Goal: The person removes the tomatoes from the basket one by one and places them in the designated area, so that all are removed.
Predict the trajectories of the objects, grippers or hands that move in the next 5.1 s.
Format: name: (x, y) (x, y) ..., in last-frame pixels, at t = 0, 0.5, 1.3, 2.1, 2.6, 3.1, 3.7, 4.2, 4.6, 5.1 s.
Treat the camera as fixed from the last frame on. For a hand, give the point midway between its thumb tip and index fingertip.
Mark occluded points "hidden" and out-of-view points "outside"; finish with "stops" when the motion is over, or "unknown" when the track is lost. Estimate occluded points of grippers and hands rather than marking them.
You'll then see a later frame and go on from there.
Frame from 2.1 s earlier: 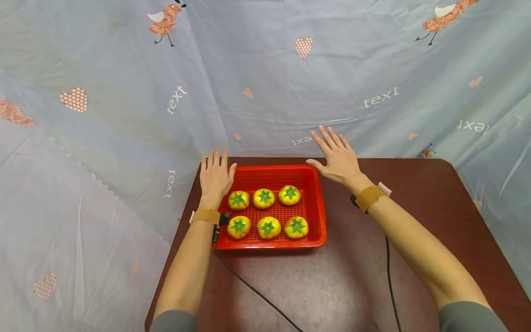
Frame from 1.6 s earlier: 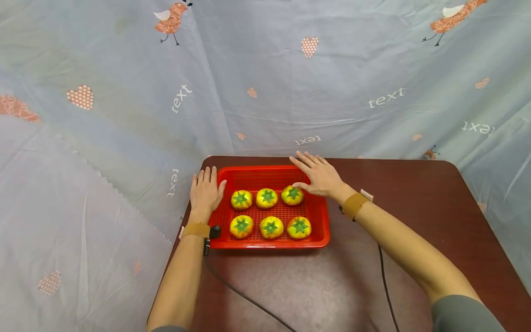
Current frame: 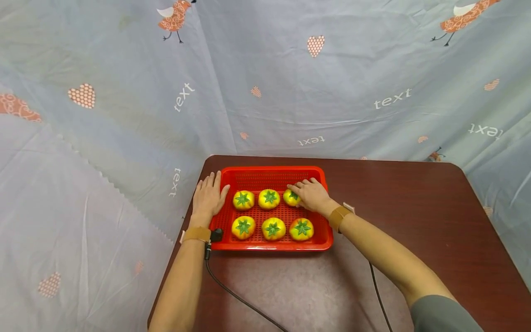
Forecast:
yellow tomato with green top: (293, 197) (293, 192) (347, 152) (349, 188) (343, 196) (342, 198) stops
right hand: (280, 195) (281, 190) (334, 152) (337, 186) (331, 194) (330, 196) (330, 195) (323, 164) (297, 142) (261, 145)

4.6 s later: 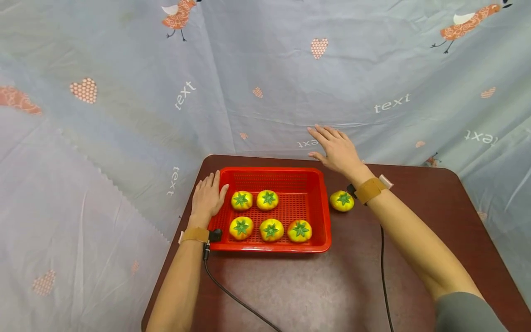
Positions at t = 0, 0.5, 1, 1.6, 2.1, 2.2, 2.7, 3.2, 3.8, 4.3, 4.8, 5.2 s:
yellow tomato with green top: (242, 200) (242, 200) (242, 200) (242, 200) (242, 200) (242, 200) (238, 206) (248, 185) (299, 155) (361, 152) (375, 181) (372, 194)
right hand: (297, 143) (262, 145) (235, 170) (223, 192) (224, 201) (223, 202) (224, 205) (233, 184) (284, 155) (344, 151) (359, 179) (355, 192)

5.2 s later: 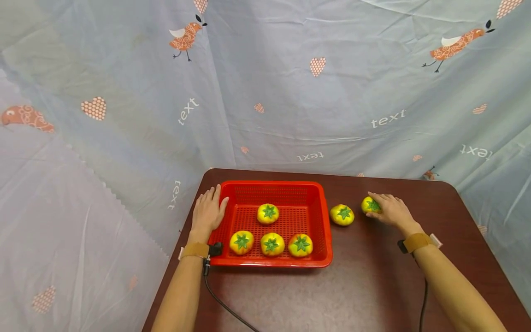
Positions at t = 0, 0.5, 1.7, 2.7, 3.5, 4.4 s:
right hand: (355, 203) (354, 207) (357, 208) (333, 177) (273, 195) (248, 236)

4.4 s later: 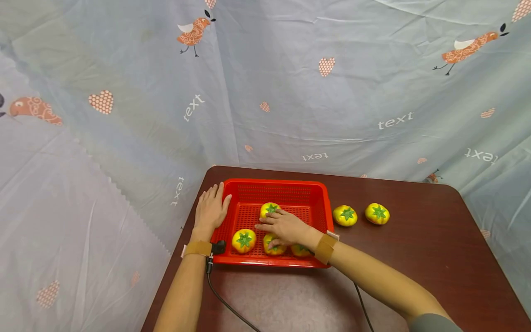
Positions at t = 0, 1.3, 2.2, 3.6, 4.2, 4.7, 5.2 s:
yellow tomato with green top: (275, 243) (274, 246) (300, 202) (410, 212) (407, 220) stops
right hand: (251, 235) (257, 245) (283, 201) (391, 209) (389, 217) stops

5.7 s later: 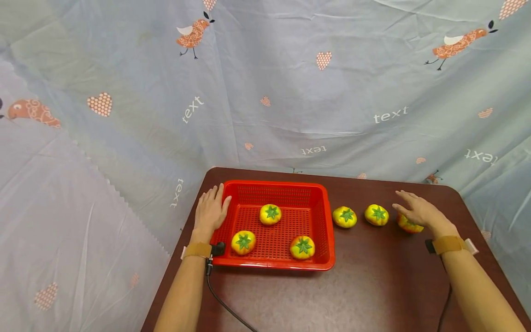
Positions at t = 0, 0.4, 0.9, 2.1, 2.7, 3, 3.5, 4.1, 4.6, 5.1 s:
yellow tomato with green top: (270, 214) (270, 214) (270, 214) (270, 214) (270, 214) (270, 214) (270, 214) (268, 215) (268, 215) (280, 194)
right hand: (380, 199) (370, 184) (352, 173) (288, 176) (269, 191) (263, 199) (256, 212) (254, 213) (254, 211) (267, 192)

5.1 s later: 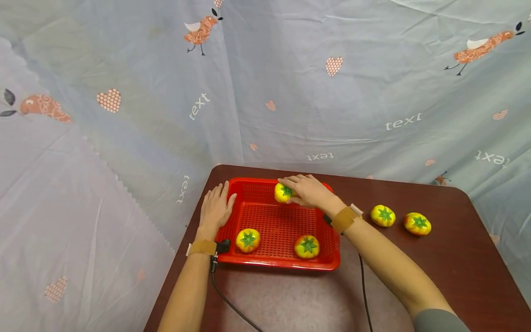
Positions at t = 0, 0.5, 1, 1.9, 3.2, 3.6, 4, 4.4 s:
yellow tomato with green top: (285, 193) (322, 179) (345, 197) (357, 249) (357, 253) stops
right hand: (272, 191) (308, 178) (333, 197) (343, 246) (341, 247) (332, 227) (313, 219) (300, 229)

